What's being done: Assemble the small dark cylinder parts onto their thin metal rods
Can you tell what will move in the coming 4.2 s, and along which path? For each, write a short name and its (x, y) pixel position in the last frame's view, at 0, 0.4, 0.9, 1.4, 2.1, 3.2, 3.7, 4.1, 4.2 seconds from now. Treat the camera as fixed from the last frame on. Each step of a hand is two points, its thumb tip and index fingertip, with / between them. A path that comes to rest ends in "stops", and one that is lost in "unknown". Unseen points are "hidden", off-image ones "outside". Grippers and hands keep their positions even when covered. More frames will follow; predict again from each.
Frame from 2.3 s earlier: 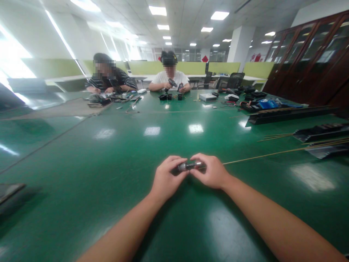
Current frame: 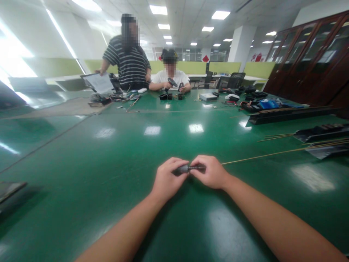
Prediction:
small dark metal cylinder part with stem: (184, 169) (184, 168) (184, 168) (183, 167) (180, 165) (136, 155) (81, 196) outside outside
left hand: (188, 171)/(190, 165) (187, 171)/(190, 164) (186, 170)/(189, 164) (186, 170)/(188, 163) (182, 168)/(185, 161) (142, 158)/(130, 146) unknown
right hand: (193, 171)/(191, 169) (193, 171)/(191, 169) (193, 172)/(192, 169) (194, 170)/(194, 168) (195, 168)/(195, 166) (195, 165)/(196, 165) unknown

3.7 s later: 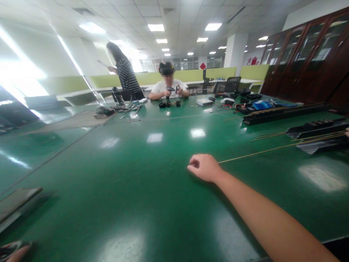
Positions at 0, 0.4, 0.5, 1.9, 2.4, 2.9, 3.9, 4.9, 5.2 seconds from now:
small dark metal cylinder part with stem: (90, 194) (22, 247) (22, 247) (22, 247) (70, 208) (97, 187) (178, 171) (177, 169) (178, 168)

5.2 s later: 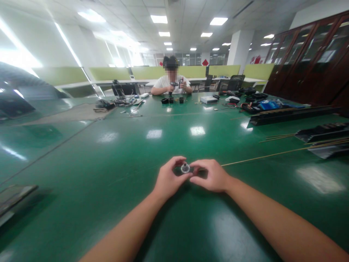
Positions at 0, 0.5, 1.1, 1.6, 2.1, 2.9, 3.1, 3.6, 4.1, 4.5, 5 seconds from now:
left hand: (191, 174)/(186, 162) (188, 171)/(182, 160) (188, 172)/(184, 159) (186, 172)/(186, 166) (189, 172)/(188, 167) (191, 173)/(191, 167) (191, 174)/(192, 167) (192, 174)/(192, 168) (191, 174)/(191, 168) stops
right hand: (191, 180)/(188, 169) (191, 180)/(187, 167) (191, 178)/(188, 168) (192, 174)/(190, 164) (194, 174)/(190, 166) stops

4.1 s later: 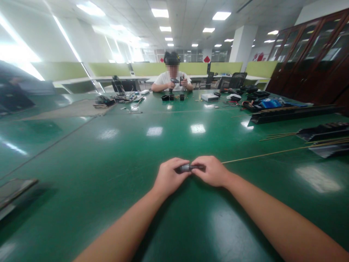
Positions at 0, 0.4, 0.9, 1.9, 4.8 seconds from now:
small dark metal cylinder part with stem: (185, 167) (186, 168) (184, 166) (183, 164) outside
left hand: (191, 171)/(191, 165) (190, 171)/(191, 165) (189, 169)/(189, 163) (187, 168)/(187, 161) (133, 199)/(134, 192)
right hand: (194, 171)/(191, 169) (194, 171)/(192, 169) (194, 169)/(192, 166) (195, 168)/(194, 165) (197, 165)/(197, 164)

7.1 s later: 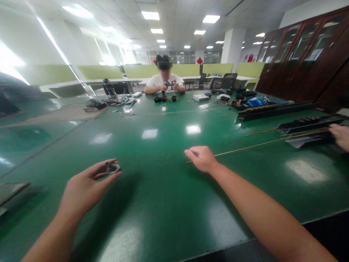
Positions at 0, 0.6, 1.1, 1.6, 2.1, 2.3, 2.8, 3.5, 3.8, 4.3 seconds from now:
small dark metal cylinder part with stem: (112, 168) (165, 157) (167, 161) (169, 162) (168, 162) (168, 162) (169, 161) (169, 157) (169, 155) (167, 159)
left hand: (121, 169)/(116, 162) (169, 162)/(168, 156) (173, 166)/(172, 158) (172, 167)/(174, 157) (174, 167)/(174, 160) (173, 167)/(174, 160) (171, 167)/(175, 160) (173, 164)/(175, 156) (172, 162)/(175, 155) (170, 163)/(172, 158)
right hand: (186, 151)/(189, 160) (178, 165)/(190, 171) (174, 176)/(185, 177) (174, 170)/(184, 170) (176, 170)/(177, 167) (174, 169)/(176, 163) (175, 169)/(176, 160) (173, 167)/(175, 152) (172, 166)/(176, 149) (177, 166)/(175, 154)

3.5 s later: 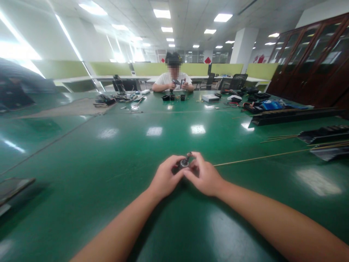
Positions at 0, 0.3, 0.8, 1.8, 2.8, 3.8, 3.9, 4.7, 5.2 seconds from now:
small dark metal cylinder part with stem: (184, 162) (184, 161) (182, 165) (182, 167) (181, 168) (181, 168) (181, 168) (179, 167) (178, 165)
right hand: (186, 172)/(188, 156) (185, 171)/(188, 152) (190, 171)/(188, 158) (190, 170)/(187, 167) (190, 171)/(187, 169) (189, 171)/(188, 169) (189, 171)/(188, 169) (189, 169)/(188, 168) (190, 167)/(189, 166)

